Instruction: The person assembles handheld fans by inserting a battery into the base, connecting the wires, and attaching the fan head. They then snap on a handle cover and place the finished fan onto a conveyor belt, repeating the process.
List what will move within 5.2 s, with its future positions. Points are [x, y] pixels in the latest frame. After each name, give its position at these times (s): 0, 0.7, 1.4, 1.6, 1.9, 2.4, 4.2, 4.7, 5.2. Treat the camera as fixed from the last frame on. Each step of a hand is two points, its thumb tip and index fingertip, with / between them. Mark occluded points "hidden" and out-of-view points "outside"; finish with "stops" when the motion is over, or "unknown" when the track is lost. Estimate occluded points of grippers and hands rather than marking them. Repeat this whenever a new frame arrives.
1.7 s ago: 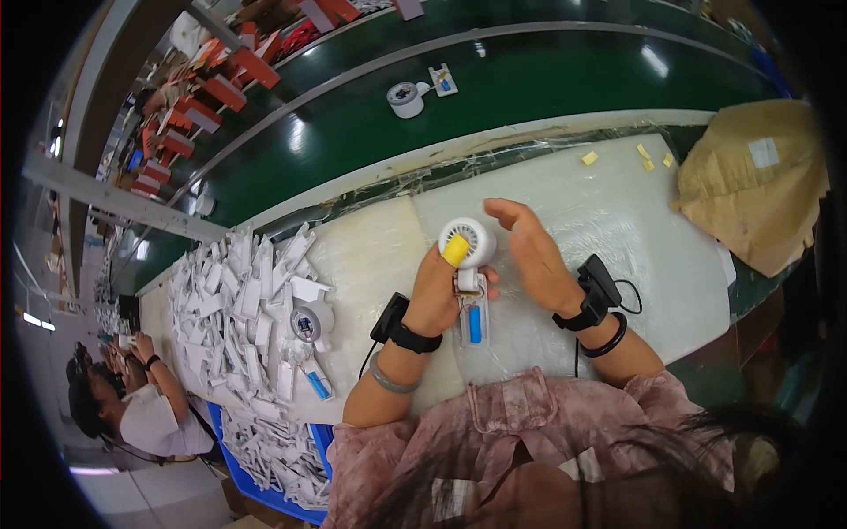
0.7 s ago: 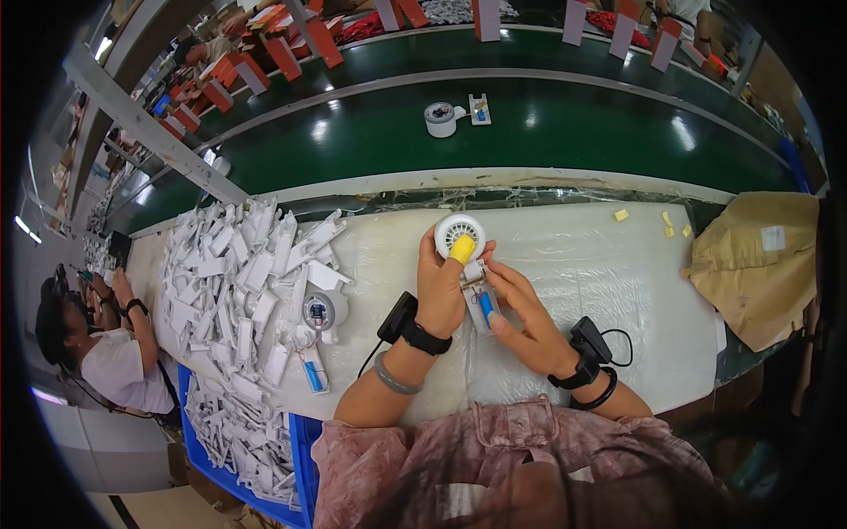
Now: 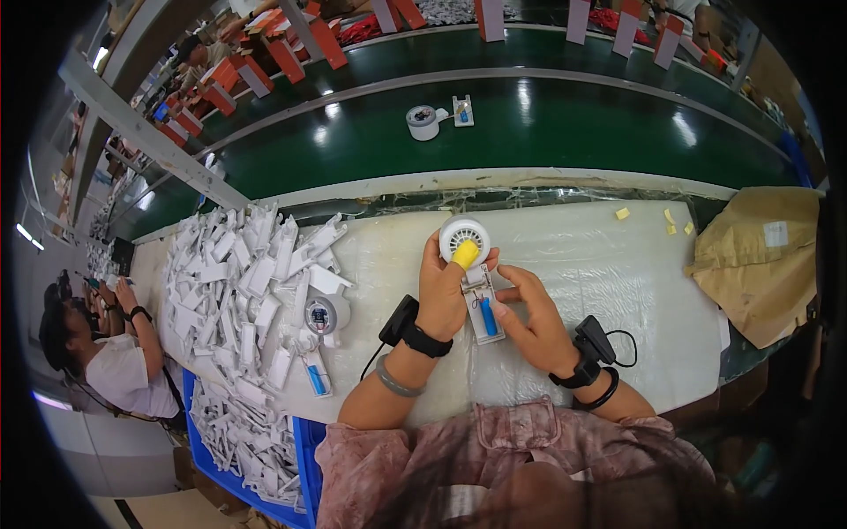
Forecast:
white handheld fan: [472, 270] [473, 269] [477, 270] [478, 264] [497, 252] [514, 218] [467, 249] [456, 246] [456, 250]
white handle cover: [279, 368] [279, 368] [279, 368] [279, 368] [279, 368] [279, 368] [528, 341] [486, 276] [474, 274]
left hand: [469, 251]/[458, 227] [468, 251]/[458, 231] [455, 240]/[485, 228] [460, 233]/[483, 223] [486, 227]/[492, 213] [506, 216]/[501, 204] [454, 231]/[452, 214] [450, 229]/[439, 212] [454, 231]/[440, 216]
right hand: [497, 311]/[502, 267] [481, 340]/[485, 281] [539, 264]/[528, 271] [539, 262]/[529, 270] [555, 269]/[541, 276] [293, 382]/[280, 371] [536, 362]/[542, 347] [489, 302]/[505, 289] [474, 301]/[490, 293]

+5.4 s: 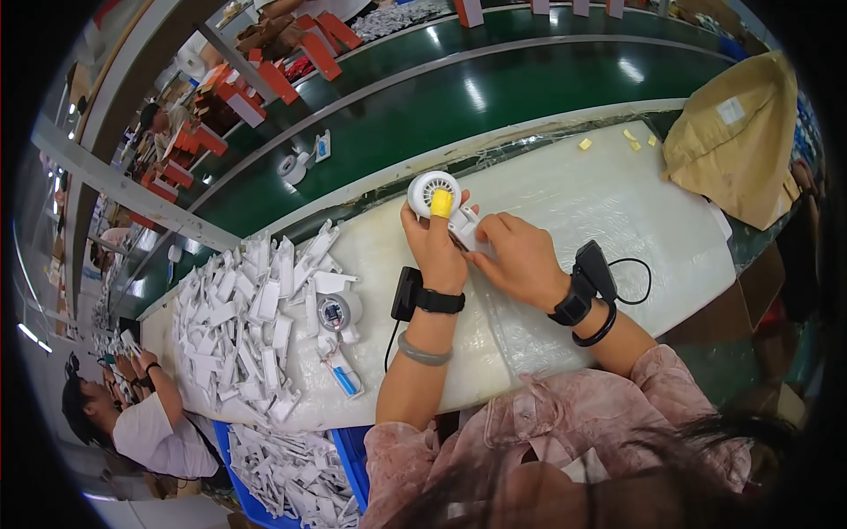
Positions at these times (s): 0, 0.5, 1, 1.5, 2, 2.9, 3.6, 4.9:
white handheld fan: [449, 213] [462, 207] [455, 207] [460, 203] [466, 207] [438, 203] [432, 213] [417, 221]
white handle cover: [467, 229] [484, 231] [486, 238] [491, 234] [497, 237] [476, 226] [467, 229] [457, 236]
left hand: [441, 198]/[427, 190] [475, 209]/[438, 177] [460, 212]/[421, 173] [466, 204]/[445, 182] [474, 211]/[440, 181] [446, 206]/[413, 182] [433, 207]/[434, 197] [419, 204]/[442, 211]
right hand: [476, 255]/[487, 239] [484, 251]/[497, 216] [484, 233]/[474, 246] [486, 238]/[475, 240] [491, 242]/[477, 240] [483, 247]/[472, 244] [472, 260]/[478, 261] [471, 271]/[484, 227]

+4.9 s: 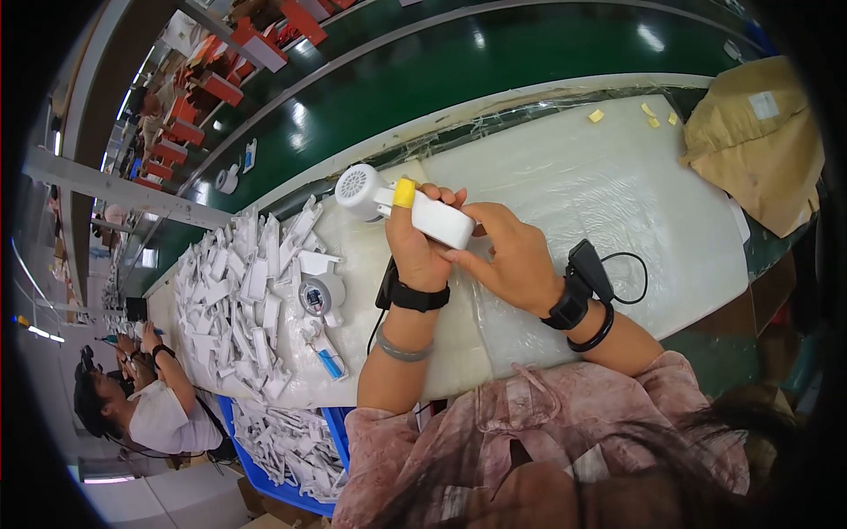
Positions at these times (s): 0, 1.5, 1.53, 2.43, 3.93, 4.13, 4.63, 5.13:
white handheld fan: [393, 202] [401, 201] [400, 201] [390, 208] [328, 135] [327, 108] [321, 80] [269, 127]
white handle cover: [438, 220] [439, 243] [438, 243] [427, 245] [346, 178] [338, 138] [302, 139] [268, 142]
blue battery: [330, 364] [330, 364] [330, 364] [330, 364] [330, 364] [330, 364] [330, 364] [361, 337]
left hand: [395, 184]/[422, 190] [440, 187]/[451, 187] [439, 187]/[451, 186] [431, 191]/[449, 182] [366, 112]/[373, 110] [358, 111]/[350, 104] [340, 103]/[318, 85] [304, 133]/[298, 124]
right hand: [452, 258]/[468, 210] [476, 269]/[474, 234] [476, 269]/[475, 233] [467, 247]/[455, 245] [474, 252]/[473, 240] [477, 248]/[474, 246] [485, 250]/[482, 252] [483, 237]/[482, 242]

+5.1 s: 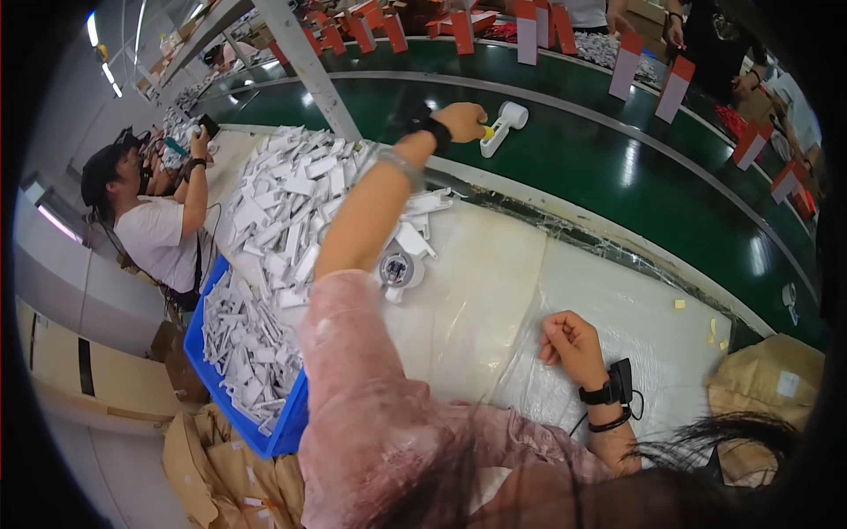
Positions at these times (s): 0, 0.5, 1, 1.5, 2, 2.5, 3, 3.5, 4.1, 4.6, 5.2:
white and grey fan head: [400, 270] [400, 270] [526, 251] [614, 291] [611, 288] [612, 289] [601, 284] [604, 284] [602, 293] [593, 309] [600, 309]
white handle base shell: [367, 315] [367, 315] [529, 313] [564, 298] [559, 319] [553, 329] [553, 330] [550, 335] [553, 306] [508, 245] [198, 507]
blue battery: [413, 324] [468, 327] [528, 328] [564, 306] [558, 329] [573, 326] [598, 336] [579, 332] [581, 330] hidden hidden
left hand: [484, 135]/[483, 123] [381, 299]/[365, 273] [537, 292]/[534, 265] [554, 267]/[572, 270] [566, 289]/[580, 292] [572, 295]/[585, 304] [576, 301]/[586, 318] [575, 304]/[585, 310] [565, 271]/[579, 285] [500, 211]/[518, 212] [195, 519]/[188, 503]
right hand: [550, 327]/[545, 328] [550, 324]/[545, 325] [535, 340]/[550, 318] [555, 324]/[569, 318] [569, 323]/[566, 352] [610, 308]/[605, 339] [615, 312]/[618, 330] [567, 331]/[579, 318] [581, 326]/[593, 332] [579, 318]/[588, 323] [578, 294]/[590, 302]

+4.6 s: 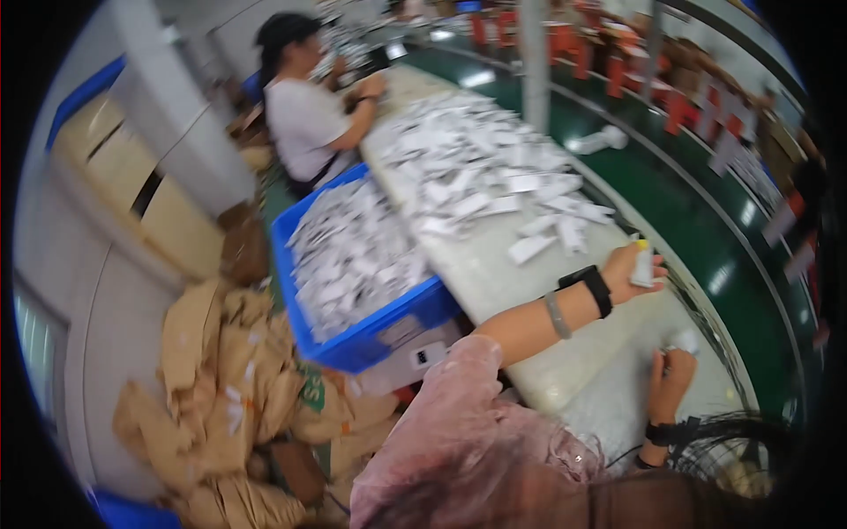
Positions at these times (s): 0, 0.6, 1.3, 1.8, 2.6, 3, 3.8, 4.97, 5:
white and grey fan head: [682, 344] [684, 343] [686, 342] [681, 331] stops
white handle base shell: [643, 264] [182, 377] hidden hidden hidden hidden hidden hidden hidden
left hand: [639, 241]/[649, 249] [178, 380]/[181, 362] [632, 252]/[642, 259] [651, 323]/[653, 317] [646, 325]/[651, 324] [648, 331]/[653, 330] stops
right hand: [661, 355]/[666, 362] [667, 336]/[671, 348] [660, 351]/[664, 356] [644, 347]/[653, 343] unknown

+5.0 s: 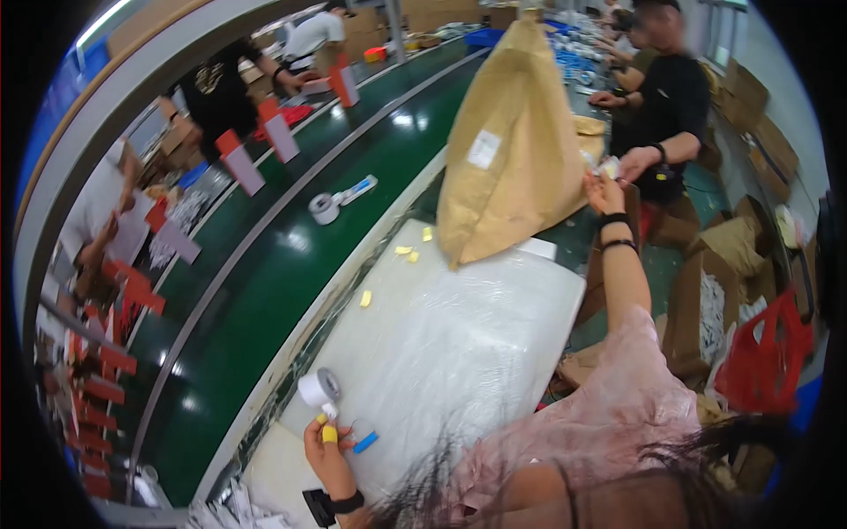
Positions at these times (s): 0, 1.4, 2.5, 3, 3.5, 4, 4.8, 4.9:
white and grey fan head: [319, 387] [314, 394] [324, 381] [314, 390] [318, 383] [314, 392] [350, 402] [349, 406]
white handle base shell: [606, 169] [324, 421] [277, 443] [309, 430] [323, 417] [320, 431] [324, 423] [323, 423]
blue battery: [365, 442] hidden [367, 435] [340, 417] [340, 424] [331, 439] hidden hidden
left hand: [328, 424]/[325, 417] [319, 429]/[340, 410] [277, 450]/[289, 431] [300, 437]/[324, 419] [324, 429]/[332, 409] [307, 432]/[320, 417] [334, 430]/[332, 414] [335, 432]/[331, 413]
right hand: [602, 169]/[595, 168] [367, 434]/[349, 431] [372, 430]/[364, 415] [335, 411]/[343, 414] [338, 426]/[337, 421] [348, 407]/[313, 396] [343, 412]/[332, 407] [344, 411]/[333, 409]

